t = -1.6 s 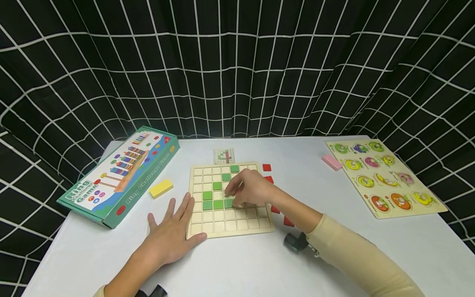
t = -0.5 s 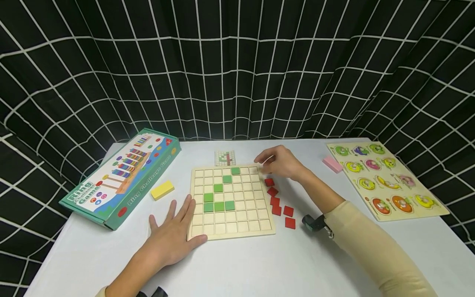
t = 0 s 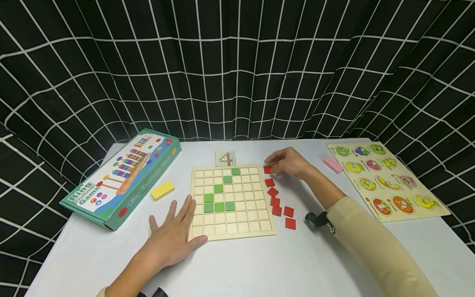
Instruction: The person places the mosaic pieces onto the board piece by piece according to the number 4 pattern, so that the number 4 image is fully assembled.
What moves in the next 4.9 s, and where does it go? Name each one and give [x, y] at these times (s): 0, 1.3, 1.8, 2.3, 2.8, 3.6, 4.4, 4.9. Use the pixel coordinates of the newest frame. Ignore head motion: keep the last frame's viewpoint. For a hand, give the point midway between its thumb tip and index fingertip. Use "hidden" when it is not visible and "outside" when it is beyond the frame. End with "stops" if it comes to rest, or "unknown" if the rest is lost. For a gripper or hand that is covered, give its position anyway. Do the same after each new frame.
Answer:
red square mosaic tile: [267, 170] [267, 168] [263, 168] [253, 171] [243, 176] [237, 178] stops
right hand: [274, 167] [273, 168] [268, 169] [257, 173] [248, 176] [242, 179] [242, 179] [245, 175]

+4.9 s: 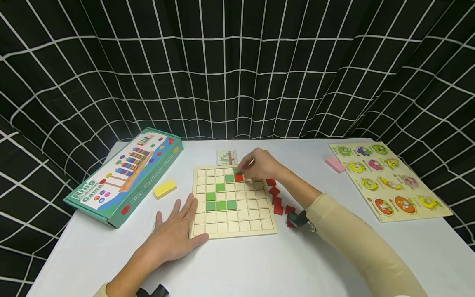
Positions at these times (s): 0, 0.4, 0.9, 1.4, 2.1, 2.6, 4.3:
red square mosaic tile: [271, 182] [271, 182] [271, 182] [271, 182] [271, 181] [271, 180] [251, 181]
right hand: [247, 174] [255, 171] [269, 174] [276, 180] [276, 183] [277, 181] [257, 182]

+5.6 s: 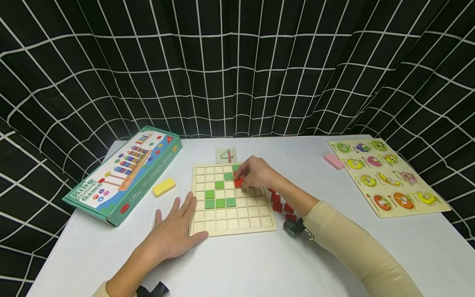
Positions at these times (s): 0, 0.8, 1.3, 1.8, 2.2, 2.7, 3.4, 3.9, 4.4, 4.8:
red square mosaic tile: [271, 191] [271, 191] [271, 191] [271, 191] [274, 188] [275, 189] [270, 185] [262, 183] [250, 187] [243, 190]
right hand: [244, 185] [251, 180] [266, 180] [278, 188] [279, 190] [279, 189] [273, 188] [266, 186] [253, 189] [248, 192]

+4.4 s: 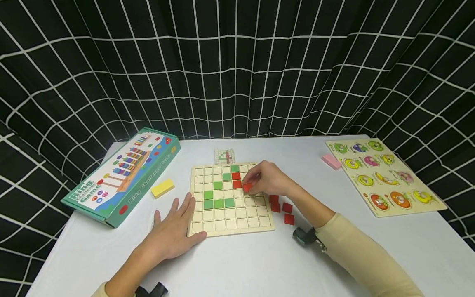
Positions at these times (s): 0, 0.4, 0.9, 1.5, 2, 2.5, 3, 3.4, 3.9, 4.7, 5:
red square mosaic tile: [248, 187] [241, 190] [238, 192] stops
right hand: [251, 190] [246, 192] [243, 194] [243, 194] [252, 190] [266, 189] [278, 197] [280, 199] [280, 198] [278, 195] [272, 195]

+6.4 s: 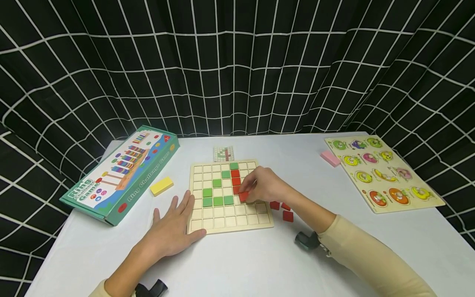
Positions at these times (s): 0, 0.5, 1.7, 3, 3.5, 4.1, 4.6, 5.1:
red square mosaic tile: [275, 205] [275, 205] [275, 205] [275, 205] [275, 205] [275, 204] [273, 199] [266, 199]
right hand: [249, 199] [245, 200] [245, 200] [276, 199] [281, 205] [281, 206] [280, 201] [273, 201]

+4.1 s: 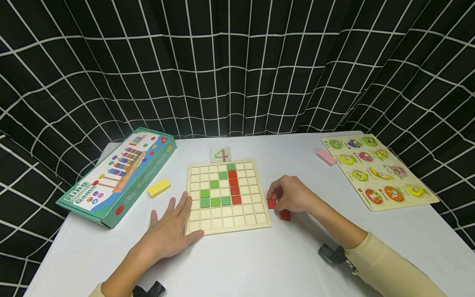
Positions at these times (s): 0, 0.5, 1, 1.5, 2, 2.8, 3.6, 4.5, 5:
red square mosaic tile: [272, 204] [270, 199] [263, 199] [255, 200] [246, 203] [238, 208] stops
right hand: [279, 206] [277, 201] [270, 200] [262, 202] [251, 207] [245, 211] [244, 211] [249, 203] [271, 197]

